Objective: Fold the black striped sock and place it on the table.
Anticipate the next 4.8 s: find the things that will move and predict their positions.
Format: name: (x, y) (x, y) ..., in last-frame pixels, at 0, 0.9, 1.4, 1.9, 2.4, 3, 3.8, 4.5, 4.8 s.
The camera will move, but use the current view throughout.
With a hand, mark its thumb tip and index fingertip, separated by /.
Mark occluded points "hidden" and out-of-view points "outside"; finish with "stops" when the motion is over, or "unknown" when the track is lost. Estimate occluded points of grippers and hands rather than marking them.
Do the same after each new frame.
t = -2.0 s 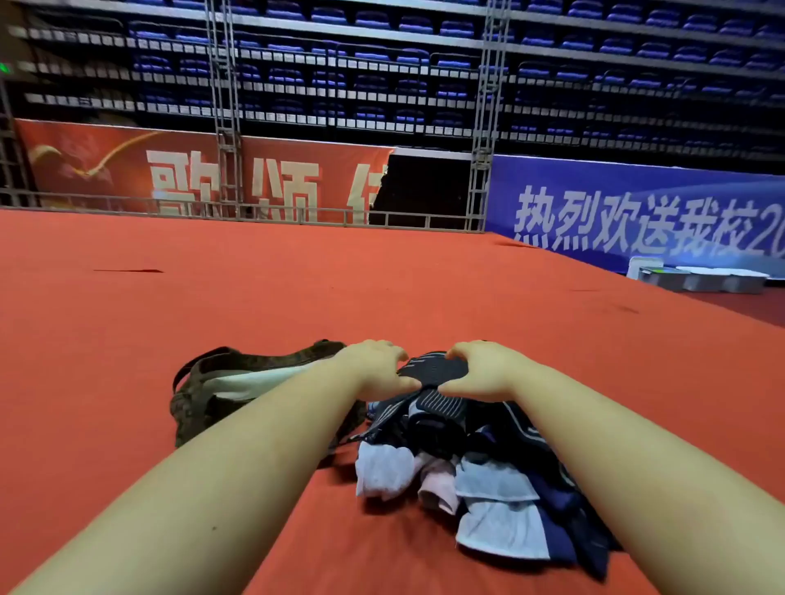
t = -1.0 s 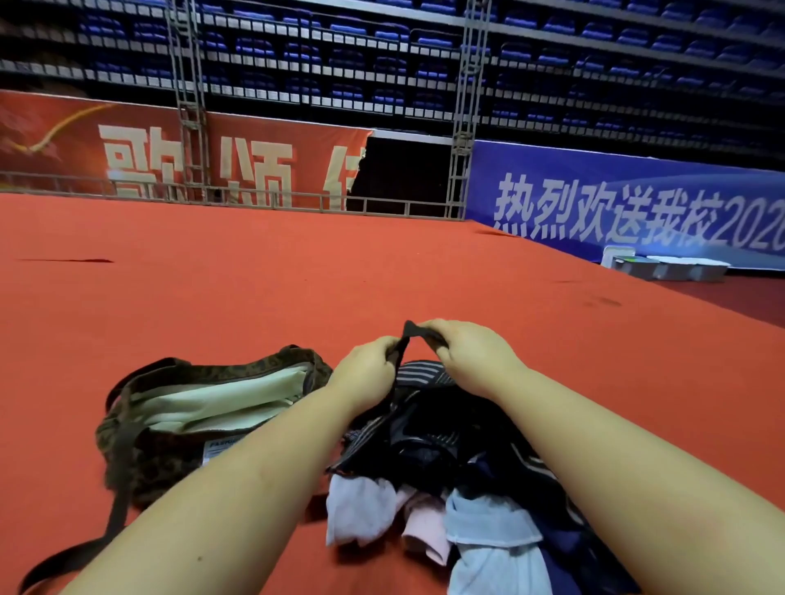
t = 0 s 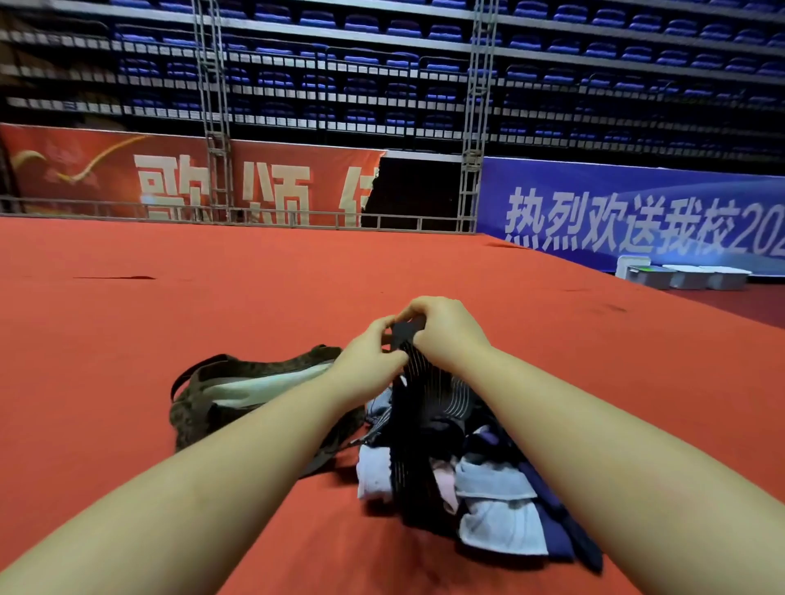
black sock-like wrap with thin white stripes: (415, 386) (359, 454) (373, 486) (335, 590) (329, 566) outside outside outside outside
left hand: (408, 351)/(401, 314) (395, 410)/(393, 417) (307, 514)/(276, 537) (332, 579)/(329, 556) (229, 532)/(241, 526) outside/(280, 549) (554, 589)/(549, 564) (286, 594)/outside outside
right hand: (423, 331)/(396, 321) (403, 359)/(402, 371) (470, 415)/(462, 423) outside/(332, 567) (402, 564)/(401, 555) outside/(492, 579) outside/(522, 574) (312, 571)/(325, 583) (265, 573)/(287, 575)

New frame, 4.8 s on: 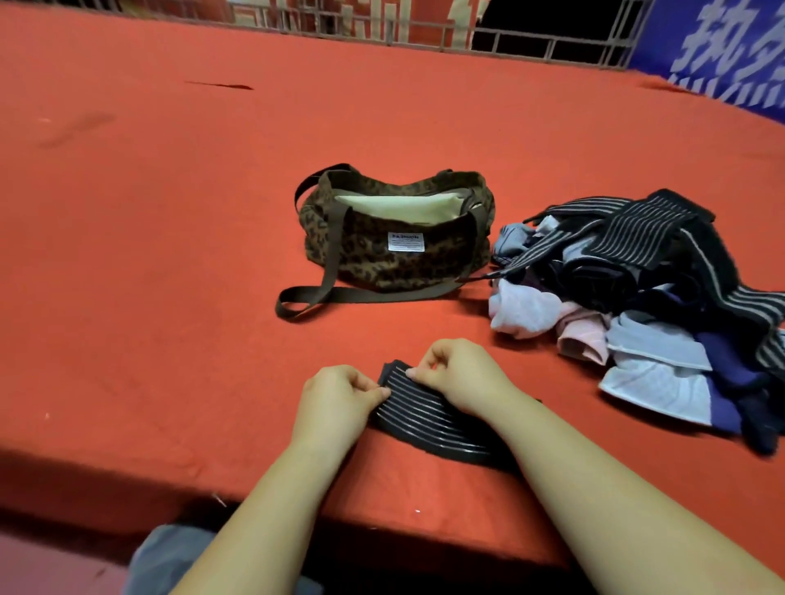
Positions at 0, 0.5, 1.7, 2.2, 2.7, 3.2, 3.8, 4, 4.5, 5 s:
black sock-like wrap with thin white stripes: (429, 417) (428, 416) (433, 413) (456, 418) (410, 364) (376, 325) (405, 324) (377, 310) stops
black sock-like wrap with thin white stripes: (640, 229) (640, 229) (640, 229) (640, 229) (640, 229) (640, 229) (640, 229) (640, 229) (643, 231) (654, 175)
left hand: (387, 388)/(379, 397) (382, 387)/(369, 396) (415, 407)/(403, 423) (431, 410)/(401, 428) (382, 359)/(364, 378) (347, 328)/(339, 316) (393, 304)/(405, 294) (514, 275)/(527, 259) (615, 254)/(599, 255) (657, 135)/(691, 128)
right hand: (405, 371)/(427, 378) (411, 383)/(436, 372) (431, 410)/(431, 387) (471, 414)/(489, 382) (428, 370)/(446, 343) (392, 341)/(385, 336) (454, 325)/(449, 290) (550, 276)/(540, 262) (659, 244)/(673, 212) (667, 219)/(701, 168)

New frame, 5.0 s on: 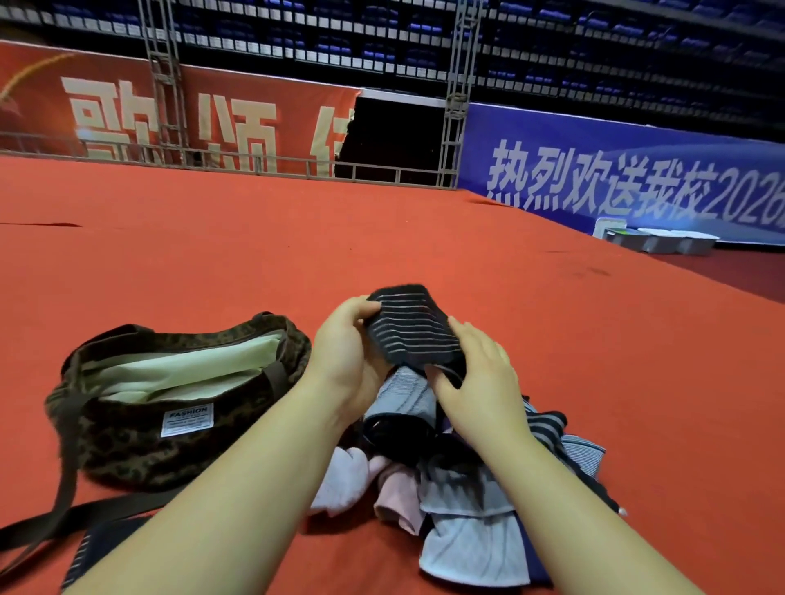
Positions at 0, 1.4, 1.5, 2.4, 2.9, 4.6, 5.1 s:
black sock-like wrap with thin white stripes: (411, 326) (404, 329) (407, 332) (420, 385) (360, 390) outside outside
bright pink sock: hidden (438, 311) (438, 311) (417, 314) (418, 319) (464, 416) (464, 416)
left hand: (383, 305)/(401, 302) (383, 329)/(411, 298) (377, 333)/(406, 308) (401, 380)/(417, 356) (345, 384)/(355, 357) outside outside
right hand: (433, 365)/(448, 314) (458, 337)/(438, 315) (469, 326)/(446, 312) (411, 319)/(420, 323) (426, 328)/(436, 316) outside unknown

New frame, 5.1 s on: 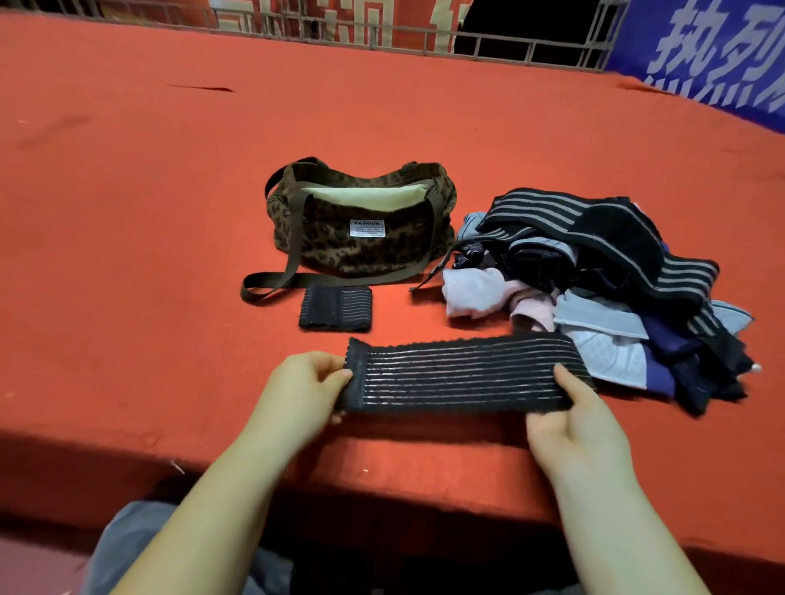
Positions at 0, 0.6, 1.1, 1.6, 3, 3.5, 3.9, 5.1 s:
black sock-like wrap with thin white stripes: (456, 374) (454, 396) (412, 403) (393, 404) (471, 408) (448, 407) (449, 411) (418, 358)
left hand: (346, 367)/(361, 371) (456, 364)/(480, 375) (392, 382)/(394, 388) (344, 381)/(331, 399) (418, 401)/(409, 377) (409, 382)/(407, 383) (426, 392)/(409, 381) (402, 364)/(409, 358)

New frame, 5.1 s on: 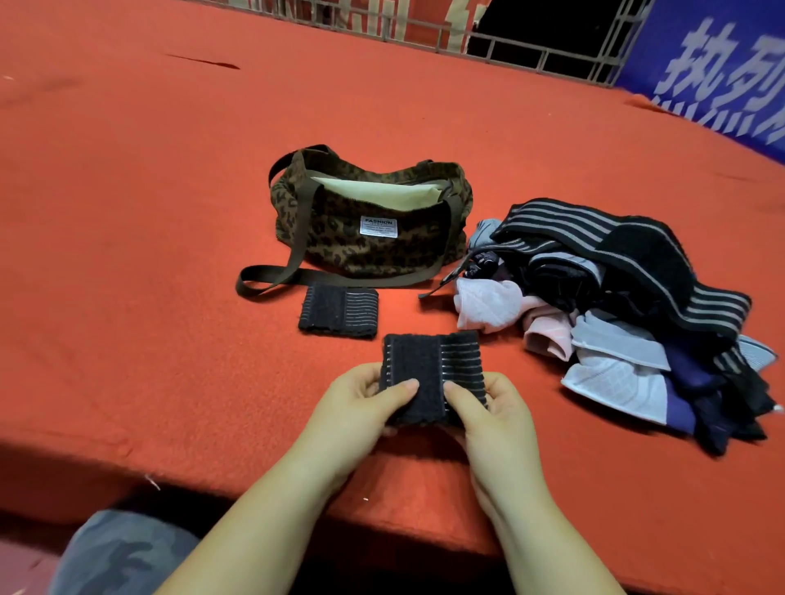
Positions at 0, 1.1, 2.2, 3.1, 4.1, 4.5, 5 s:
black sock-like wrap with thin white stripes: (432, 378) (340, 308) stops
black sock-like wrap with wide gray stripes: (640, 254) (640, 254) (597, 258) (595, 233) (554, 259) (575, 257) (528, 264)
purple and navy sock with white tag: (699, 386) (699, 386) (699, 386) (699, 386) (659, 384) (709, 343) (683, 331)
left hand: (413, 382)/(420, 375) (324, 322)/(322, 306) (611, 263)/(619, 259) (629, 184)/(643, 189) (628, 338)/(639, 322) (643, 315)/(665, 307) (596, 334)/(602, 335)
right hand: (442, 382)/(449, 380) (349, 317)/(344, 307) (631, 282)/(676, 218) (694, 288)/(711, 300) (643, 355)/(635, 374) (705, 341)/(708, 347) (681, 328)/(684, 341)

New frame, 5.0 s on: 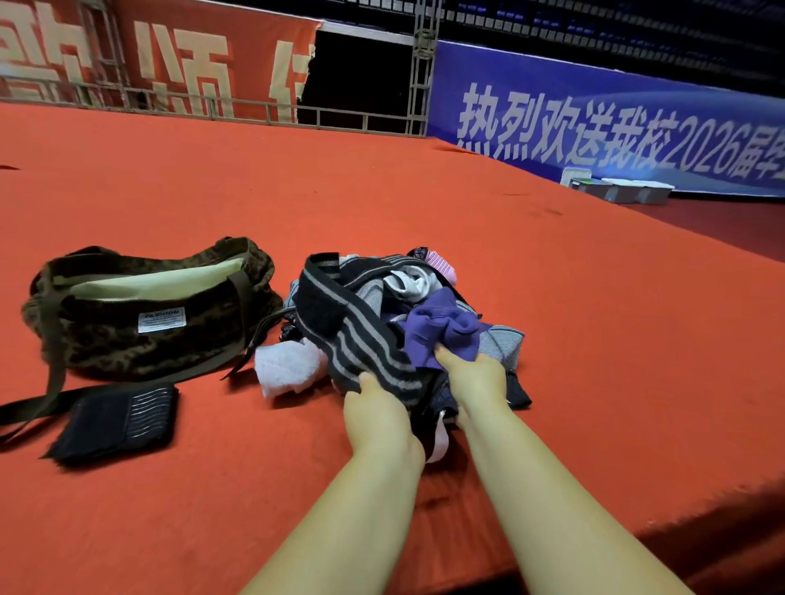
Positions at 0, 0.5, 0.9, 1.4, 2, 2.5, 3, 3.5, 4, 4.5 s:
black sock-like wrap with wide gray stripes: (334, 313) (341, 310) (329, 321) (349, 326) (357, 317) (298, 351) (204, 360) (247, 341) (186, 544) outside
purple and navy sock with white tag: (442, 341) (426, 342) (491, 343) (506, 404) (519, 393) stops
left hand: (364, 369)/(373, 368) (346, 369)/(363, 364) (311, 369)/(339, 373) (372, 390)/(389, 385) (349, 315)/(379, 324) (291, 361)/(301, 321) (188, 448)/(208, 430) (109, 503)/(107, 496) (33, 564)/(69, 539) outside/(7, 561)
right hand: (434, 340)/(439, 350) (418, 334)/(436, 359) (488, 328)/(491, 341) (515, 404)/(557, 380) (389, 361)/(384, 355) (323, 324)/(318, 361) (236, 277)/(229, 263) (321, 270)/(328, 248) (193, 575)/(184, 570) (46, 570)/(56, 570)

